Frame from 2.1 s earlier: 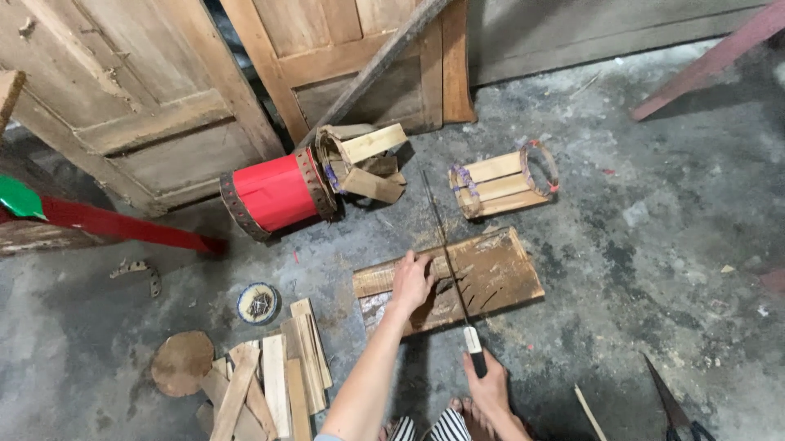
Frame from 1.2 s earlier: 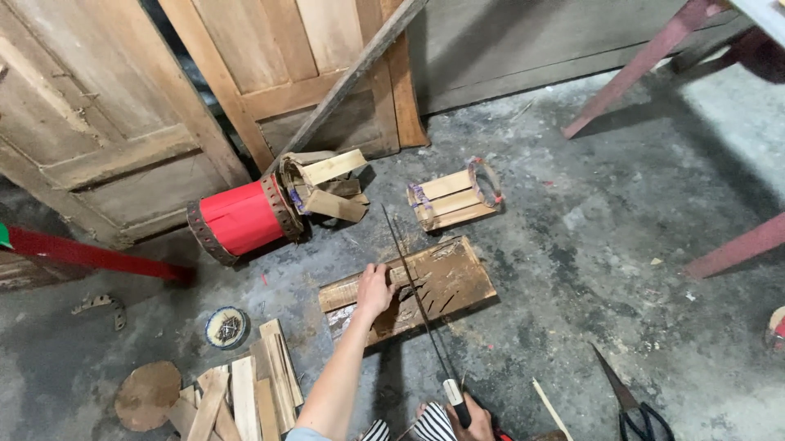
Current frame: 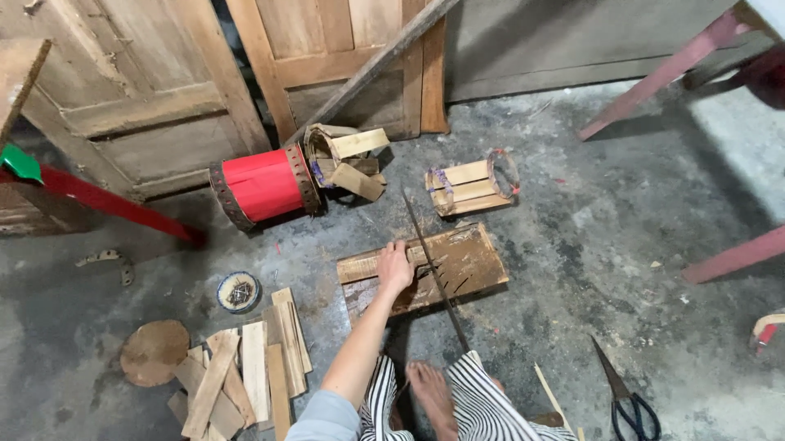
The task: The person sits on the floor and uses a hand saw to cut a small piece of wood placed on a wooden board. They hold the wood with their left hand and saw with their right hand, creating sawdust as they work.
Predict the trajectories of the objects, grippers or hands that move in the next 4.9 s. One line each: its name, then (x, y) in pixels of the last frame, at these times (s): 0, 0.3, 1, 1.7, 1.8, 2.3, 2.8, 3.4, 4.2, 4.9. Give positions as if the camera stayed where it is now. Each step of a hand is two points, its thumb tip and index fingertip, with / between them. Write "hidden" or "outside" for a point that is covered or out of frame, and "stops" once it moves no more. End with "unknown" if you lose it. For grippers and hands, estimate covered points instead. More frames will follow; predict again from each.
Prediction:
right hand: (422, 398)/(421, 383) (467, 381)/(447, 387) (465, 382)/(466, 382) (463, 382)/(465, 389) (465, 382)/(465, 389) (470, 384)/(472, 377) (468, 386)/(469, 390) (467, 385)/(470, 380) (469, 386)/(471, 392) (460, 357)/(462, 359)

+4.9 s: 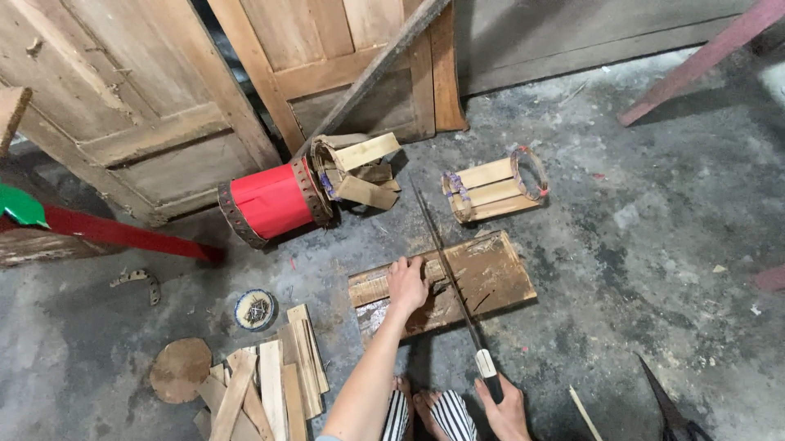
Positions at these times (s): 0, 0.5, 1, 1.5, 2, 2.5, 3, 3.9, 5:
hand saw with black and white handle: (459, 295) (455, 294) (457, 299) (459, 302) (460, 306) (453, 297) (456, 298) (463, 296) (447, 277)
right hand: (478, 380)/(481, 380) (473, 376)/(476, 385) (479, 383)/(481, 386) (482, 387)/(484, 389) (483, 391)/(486, 390) (481, 381)/(488, 394) (484, 384)/(488, 391) (487, 385)/(490, 388) (472, 361)/(473, 365)

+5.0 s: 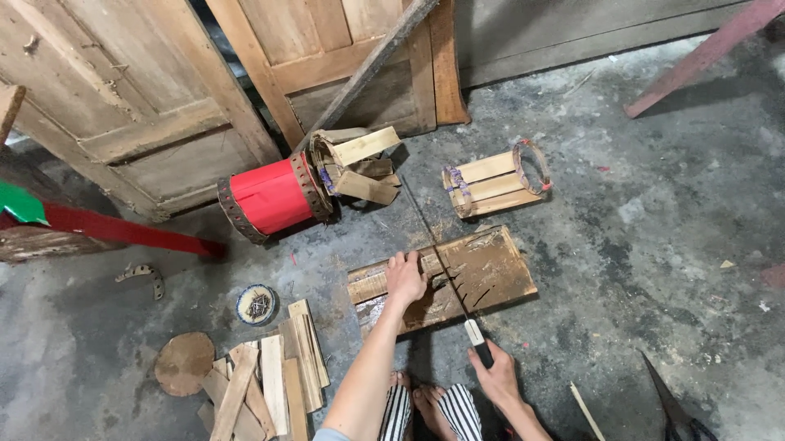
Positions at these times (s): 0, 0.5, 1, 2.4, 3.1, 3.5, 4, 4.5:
hand saw with black and white handle: (445, 269) (457, 297) (450, 282) (467, 316) (454, 288) (469, 320) (459, 304) (453, 292)
right hand: (470, 353)/(471, 357) (485, 380)/(488, 372) (472, 370)/(479, 378) (491, 401)/(492, 399) (480, 374)/(483, 377) (492, 406)/(494, 398) (482, 391)/(484, 388) (474, 380)/(475, 382)

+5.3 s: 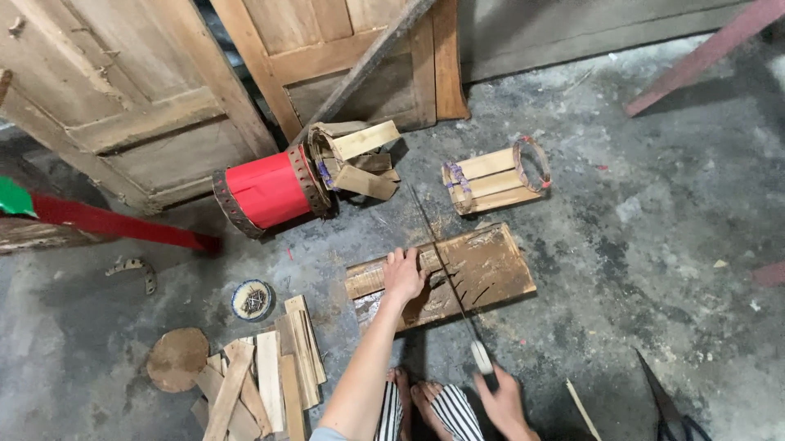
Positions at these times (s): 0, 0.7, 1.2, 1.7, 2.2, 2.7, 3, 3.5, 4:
hand saw with black and white handle: (454, 288) (436, 249) (441, 263) (453, 283) (464, 307) (470, 322) (444, 266) (441, 259) (443, 268)
right hand: (474, 375)/(477, 369) (456, 333)/(460, 343) (463, 351)/(465, 357) (476, 371)/(479, 367) (489, 397)/(491, 389) (440, 395)/(438, 384) (466, 356)/(468, 361) (460, 346)/(465, 355) (467, 357)/(471, 362)

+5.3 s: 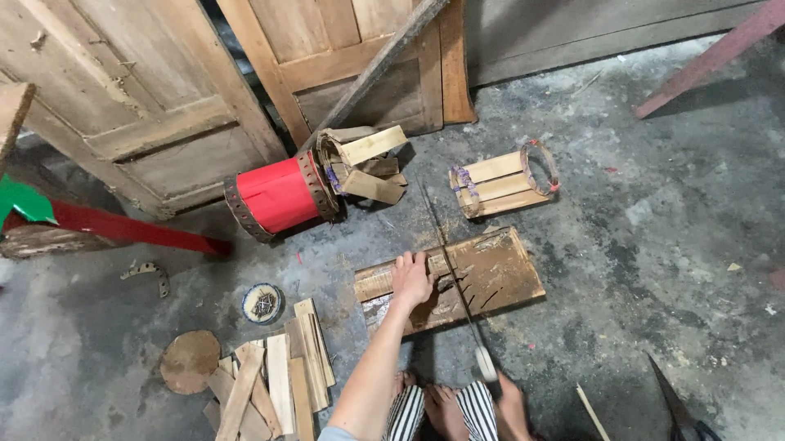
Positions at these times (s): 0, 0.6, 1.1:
hand saw with black and white handle: (459, 288) (466, 305) (453, 276)
right hand: (479, 383)/(482, 367) (465, 390)/(462, 386) (473, 369)/(476, 369)

